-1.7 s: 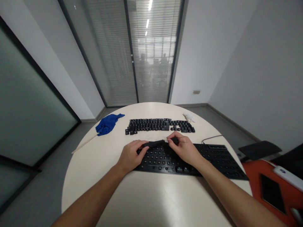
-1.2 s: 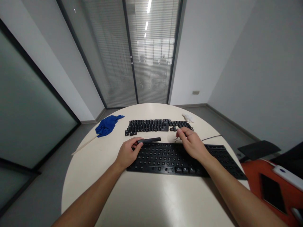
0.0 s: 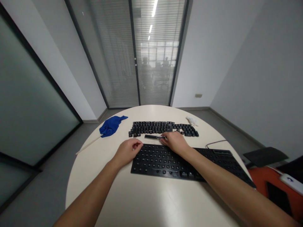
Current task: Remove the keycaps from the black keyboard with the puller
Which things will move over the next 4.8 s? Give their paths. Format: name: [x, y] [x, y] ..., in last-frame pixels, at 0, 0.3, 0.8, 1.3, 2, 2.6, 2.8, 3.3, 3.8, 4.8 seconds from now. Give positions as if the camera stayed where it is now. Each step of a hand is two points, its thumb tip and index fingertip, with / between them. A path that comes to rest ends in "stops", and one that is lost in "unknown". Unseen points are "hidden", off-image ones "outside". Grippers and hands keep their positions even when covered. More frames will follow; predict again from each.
wire keycap puller with black handle: [165, 137] hidden hidden hidden hidden hidden hidden hidden hidden [170, 141]
left hand: [141, 145]/[142, 146] [145, 153]/[145, 151] [144, 152]/[145, 152] [140, 142]/[142, 138] [142, 140]/[143, 144] [140, 142]/[140, 141] [142, 148]/[142, 145] [142, 150]/[142, 147] [142, 150]/[142, 148] [156, 173]/[160, 166]
right hand: [162, 139]/[163, 137] [159, 138]/[160, 136] [159, 137]/[160, 138] [159, 139]/[159, 141] [157, 140]/[155, 137] [157, 138]/[156, 135] [157, 138]/[155, 135] [155, 136]/[154, 136] [154, 135]/[153, 135] [166, 141]/[165, 141]

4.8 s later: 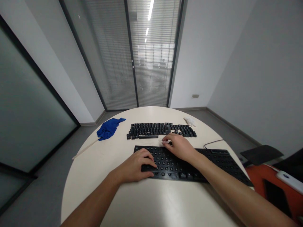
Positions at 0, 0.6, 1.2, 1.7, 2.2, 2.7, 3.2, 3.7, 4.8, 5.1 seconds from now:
wire keycap puller with black handle: [168, 143] [178, 154] [176, 157] [171, 169] [171, 169] [174, 156] [174, 151] [171, 163] stops
black keyboard: [187, 165] [179, 164] [178, 166] stops
left hand: [154, 175]/[158, 169] [149, 168]/[144, 165] [153, 182]/[162, 160] [156, 157]/[158, 153] [160, 160]/[162, 159] [150, 147]/[149, 149] [161, 164]/[162, 161] [161, 183]/[167, 165] [165, 182]/[168, 166] [165, 182]/[167, 166]
right hand: [164, 142]/[163, 143] [175, 141]/[171, 154] [168, 153]/[172, 159] [162, 177]/[168, 175] [163, 177]/[166, 174] [173, 155]/[166, 148] [174, 142]/[171, 148] [168, 157]/[167, 162] [170, 169]/[169, 167] [170, 171]/[168, 169]

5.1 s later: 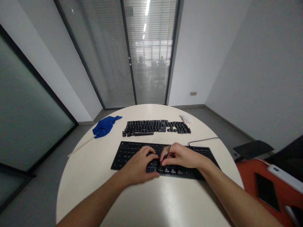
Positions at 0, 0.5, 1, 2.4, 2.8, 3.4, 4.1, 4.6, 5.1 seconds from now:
wire keycap puller with black handle: [165, 156] [164, 160] [164, 152] [162, 146] [161, 145] [162, 145] [163, 143] [165, 144] [172, 140]
small black keycap: [160, 170] [160, 170] [160, 170] [153, 153] [152, 153] [153, 152] [151, 150] [148, 148] [157, 135]
left hand: [158, 176]/[160, 161] [158, 176]/[159, 162] [158, 176]/[160, 160] [153, 156]/[153, 150] [152, 156]/[151, 150] [152, 154]/[152, 150] [149, 150]/[154, 145] [149, 149]/[151, 146] [156, 137]/[157, 134]
right hand: [162, 165]/[160, 163] [161, 167]/[158, 168] [160, 161]/[160, 159] [155, 150]/[155, 153] [154, 150]/[153, 151] [155, 149]/[153, 151] [155, 146]/[154, 149] [159, 149]/[156, 150] [167, 144]/[165, 144]

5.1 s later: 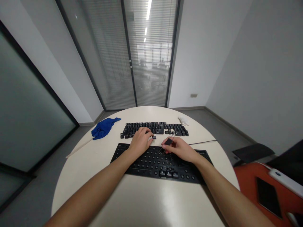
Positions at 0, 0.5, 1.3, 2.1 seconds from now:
wire keycap puller with black handle: [168, 143] [168, 143] [169, 148] [162, 166]
left hand: [152, 139]/[153, 136] [152, 136]/[154, 134] [153, 136]/[155, 134] [158, 144]/[160, 145]
right hand: [162, 147]/[162, 146] [162, 147]/[162, 148] [161, 150]/[162, 155] [157, 177]/[154, 175]

